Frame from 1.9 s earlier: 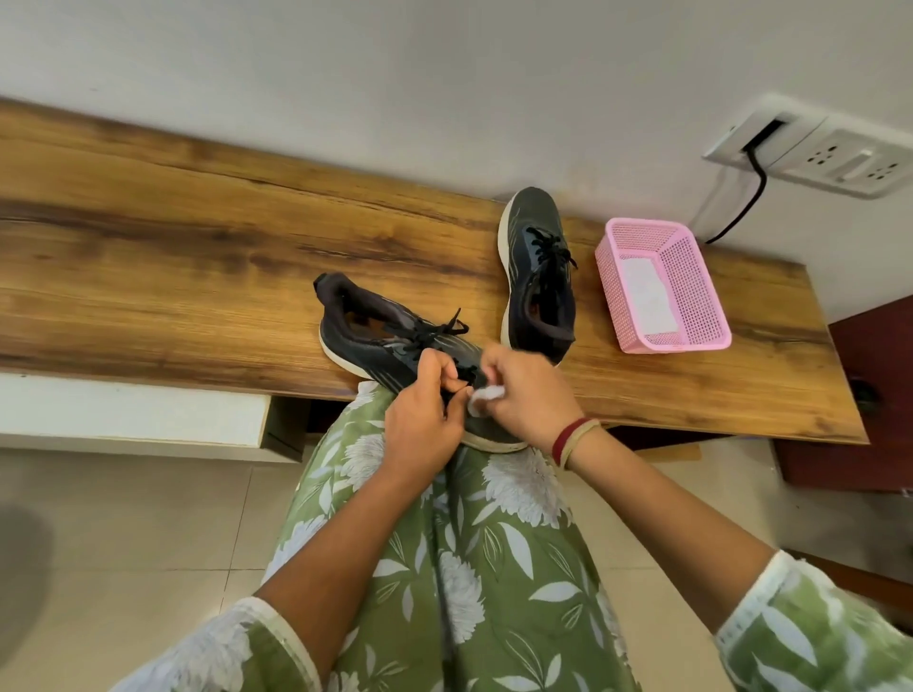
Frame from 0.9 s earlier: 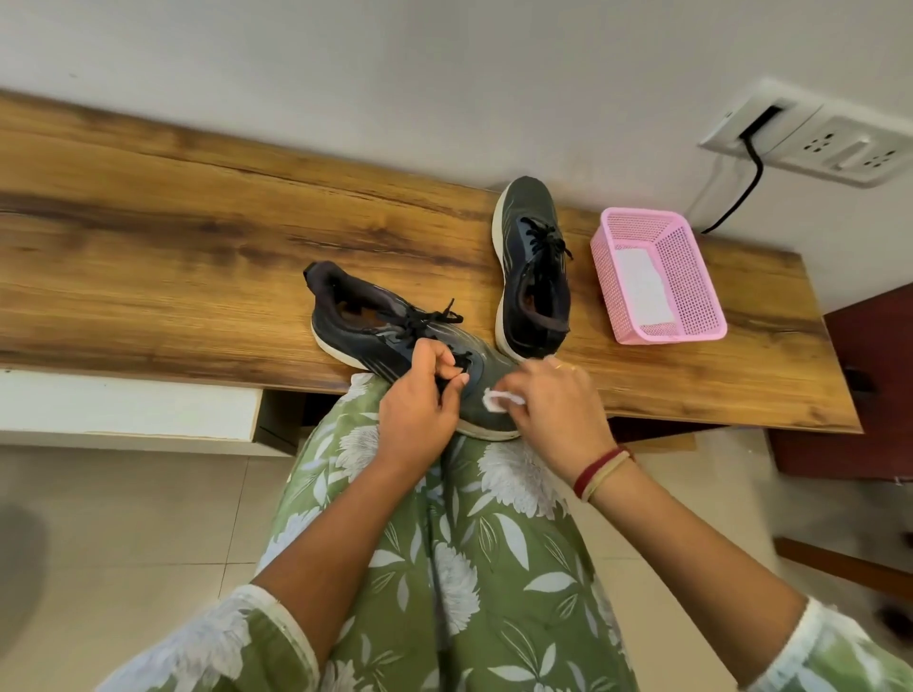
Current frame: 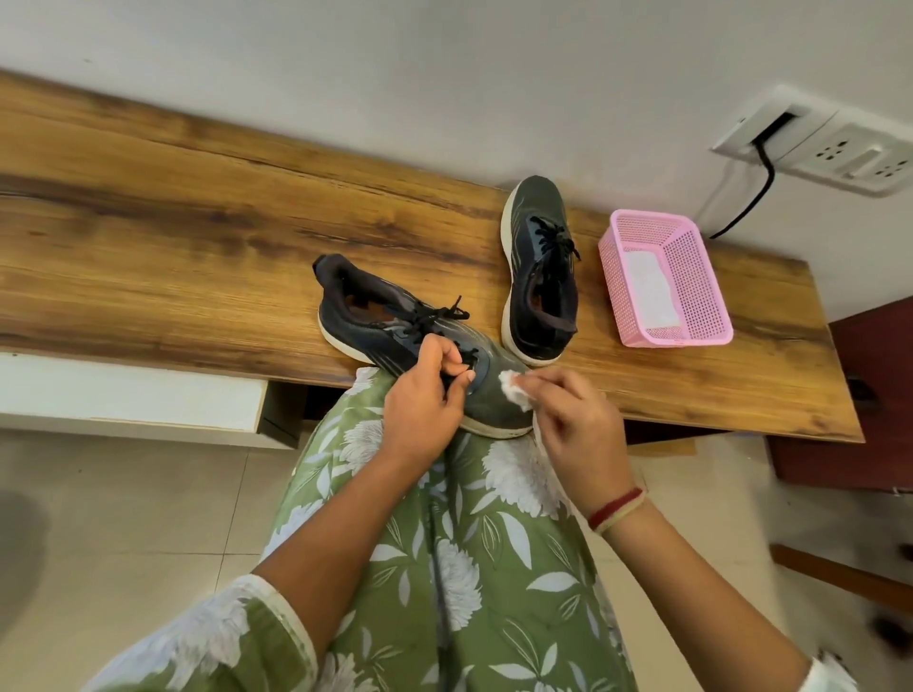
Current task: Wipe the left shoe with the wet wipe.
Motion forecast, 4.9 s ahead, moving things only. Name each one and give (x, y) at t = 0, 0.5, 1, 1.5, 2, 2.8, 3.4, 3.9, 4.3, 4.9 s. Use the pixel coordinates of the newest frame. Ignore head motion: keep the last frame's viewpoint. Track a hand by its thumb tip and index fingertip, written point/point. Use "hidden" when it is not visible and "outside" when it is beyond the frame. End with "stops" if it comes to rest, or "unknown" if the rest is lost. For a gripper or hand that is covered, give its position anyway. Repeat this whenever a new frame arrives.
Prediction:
white wet wipe: (516, 390) (495, 389) (504, 391) (553, 396) (545, 375) (510, 386) (522, 387) (522, 385) (555, 371) (521, 395)
right hand: (534, 399)/(519, 380) (511, 423)/(484, 419) (516, 419)/(493, 425) (567, 398)/(539, 392) (542, 410)/(528, 390) (519, 421)/(513, 387) (548, 417)/(529, 396) (545, 424)/(530, 400) (580, 393)/(559, 375) (539, 434)/(527, 404)

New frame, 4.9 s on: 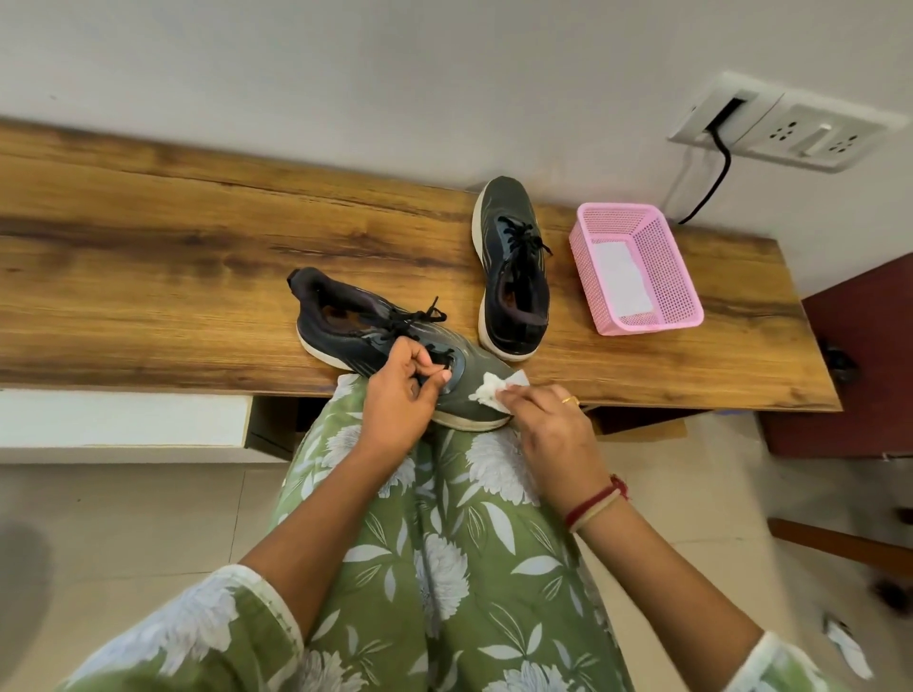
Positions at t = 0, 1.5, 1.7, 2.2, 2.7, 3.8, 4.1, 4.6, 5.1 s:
dark grey sneaker with white sole: (399, 347) (395, 346) (393, 348) (401, 346) (411, 349) (423, 325) stops
white wet wipe: (498, 390) (472, 370) (449, 401) (537, 368) (526, 368) (458, 374) (441, 395) (438, 382) (437, 377)
left hand: (444, 371)/(429, 368) (443, 369)/(428, 373) (444, 371)/(428, 373) (444, 351)/(436, 317) (424, 354)/(315, 312) (455, 349)/(391, 327) (435, 340)/(390, 343) (430, 343)/(391, 344) (429, 346)/(388, 343)
right hand: (518, 426)/(504, 398) (486, 390)/(469, 376) (477, 418)/(441, 422) (553, 358)/(538, 336) (531, 362)/(533, 341) (471, 388)/(453, 377) (453, 405)/(445, 410) (448, 378)/(445, 367) (444, 379)/(444, 366)

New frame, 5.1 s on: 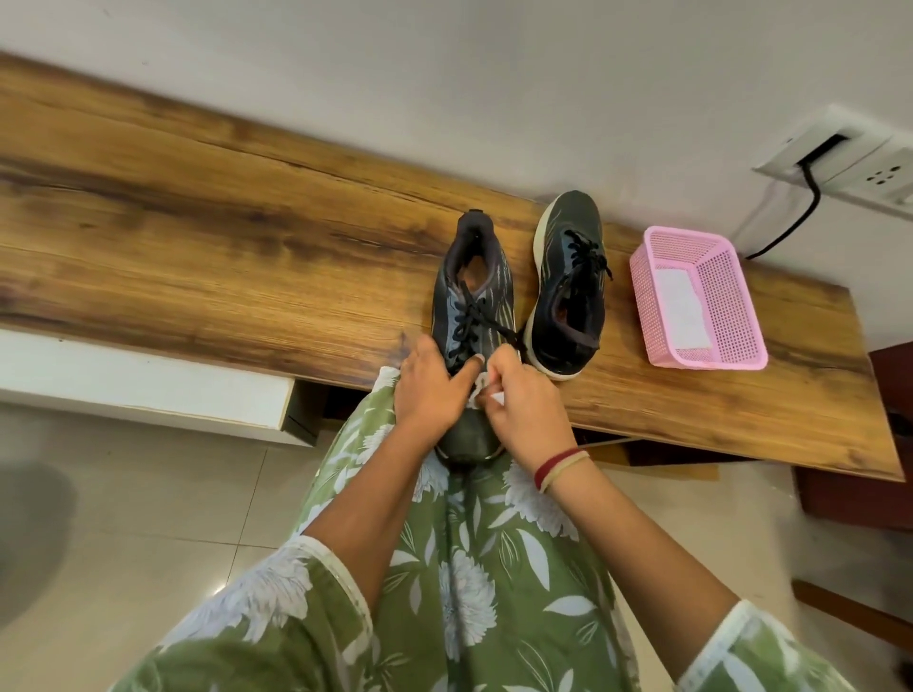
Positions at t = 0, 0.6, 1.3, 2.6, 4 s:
white wet wipe: (484, 388) (486, 388) (482, 407) (445, 450) (493, 377)
right hand: (489, 391)/(493, 377) (497, 381)/(498, 373) (509, 415)/(489, 406) (459, 481)/(453, 472) (518, 377)/(503, 373)

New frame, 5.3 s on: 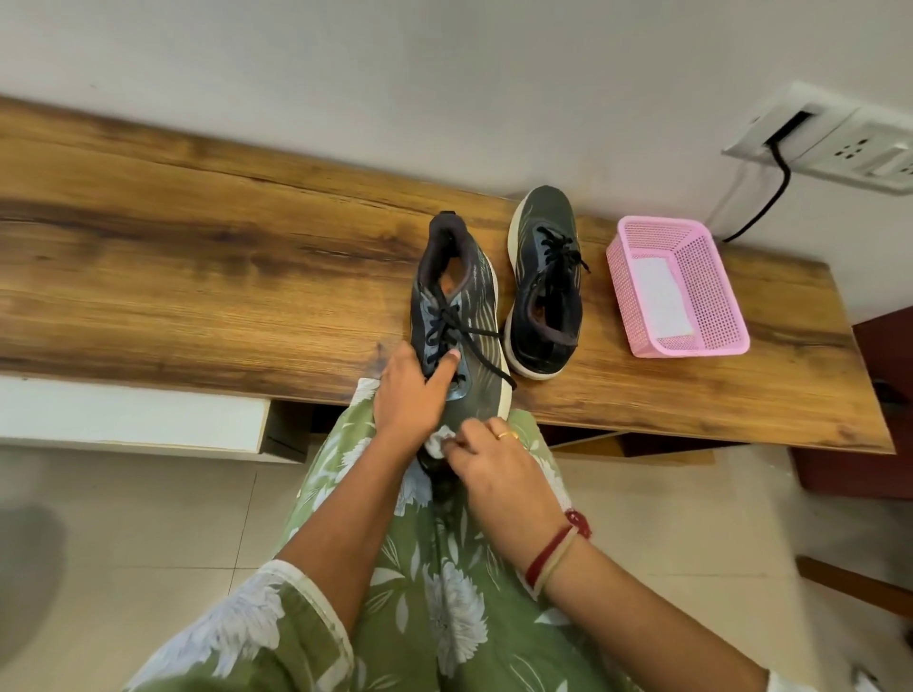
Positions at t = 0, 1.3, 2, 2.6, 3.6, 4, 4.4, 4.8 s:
dark grey sneaker with white sole: (456, 338) (457, 333) (436, 348) (438, 385) (428, 384) stops
white wet wipe: (441, 441) (495, 422) (523, 422) (505, 414) (504, 406) (504, 347) (490, 345) (468, 345)
left hand: (455, 346)/(427, 360) (461, 299)/(456, 298) (474, 274)/(429, 301) (456, 329)/(480, 333) (374, 332)/(409, 331) (449, 301)/(443, 325) (460, 315)/(440, 350) (413, 297)/(409, 315)
right hand: (469, 487)/(452, 463) (495, 423)/(497, 429) (528, 424)/(519, 422) (510, 415)/(505, 412) (514, 393)/(505, 378) (506, 339)/(506, 329) (490, 350)/(484, 340) (475, 357)/(467, 348)

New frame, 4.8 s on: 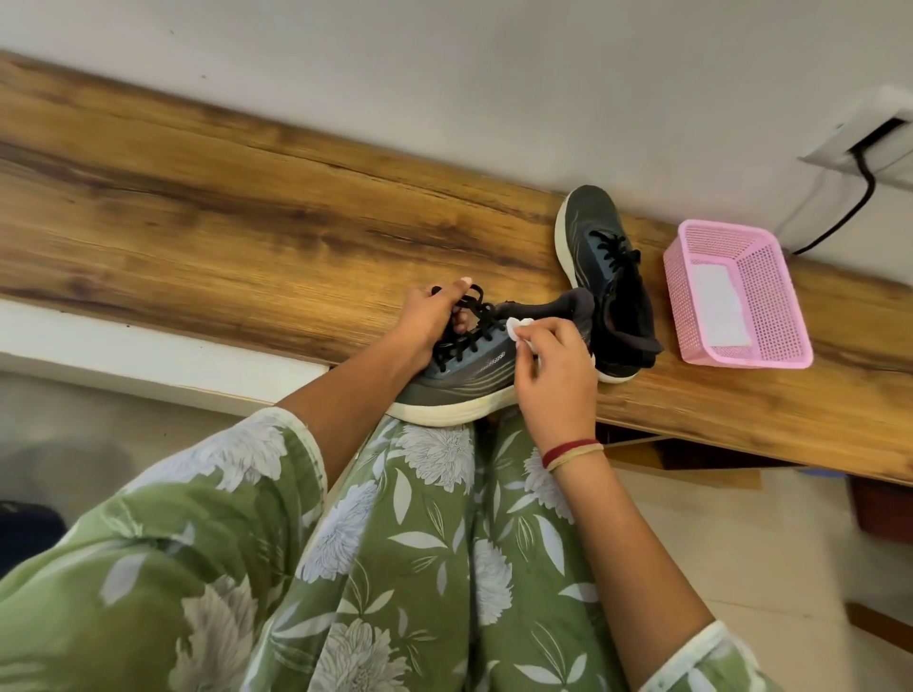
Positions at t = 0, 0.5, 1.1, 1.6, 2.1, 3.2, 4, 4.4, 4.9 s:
white wet wipe: (518, 330) (514, 339) (479, 367) (520, 343) (520, 339) (521, 334) (502, 343) (468, 374) (572, 359)
left hand: (469, 282)/(463, 299) (429, 290)/(419, 290) (449, 289)/(445, 282) (483, 271)/(487, 298) (508, 324)/(506, 329) (500, 305)/(487, 327) stops
right hand: (524, 342)/(516, 332) (523, 354)/(514, 346) (498, 393)/(478, 381) (484, 379)/(513, 360) (485, 377)/(520, 351) (483, 372)/(518, 348) (460, 392)/(498, 362) (437, 422)/(476, 385) (573, 330)/(550, 329)

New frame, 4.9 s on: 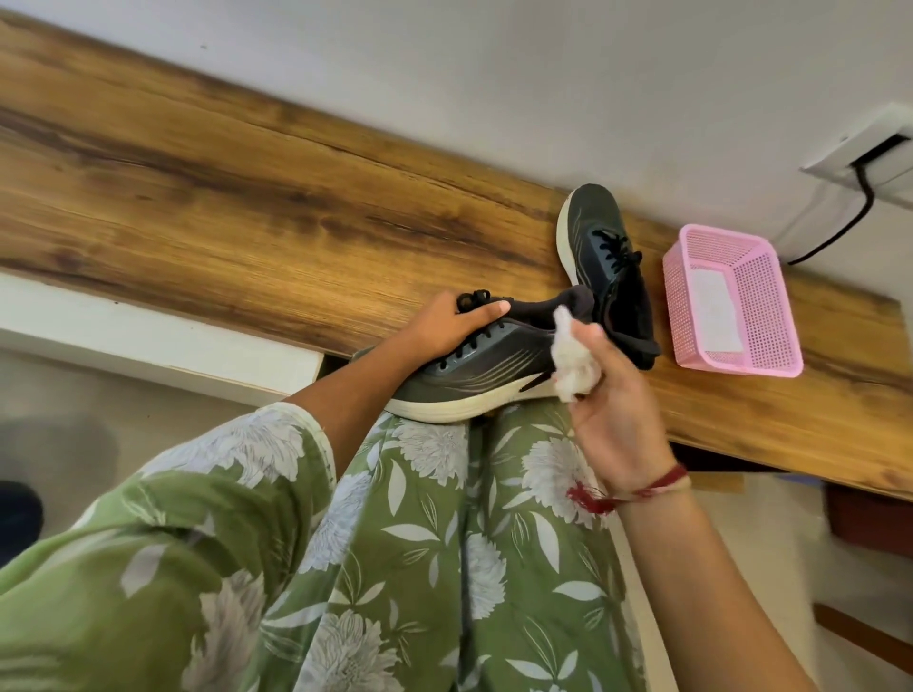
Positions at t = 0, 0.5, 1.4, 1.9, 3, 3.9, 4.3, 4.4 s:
white wet wipe: (572, 358) (520, 339) (537, 347) (491, 363) (499, 345) (498, 351) (460, 373) (494, 351)
left hand: (506, 302)/(489, 324) (505, 302)/(489, 325) (510, 326)/(498, 318) (509, 325)/(477, 334) (497, 316)/(463, 335) stops
right hand: (575, 329)/(551, 327) (519, 380)/(521, 339) (537, 348)/(542, 319) (491, 362)/(491, 362) (498, 353)/(506, 329) (496, 346)/(507, 334) (466, 370)/(468, 353) (496, 345)/(501, 327)

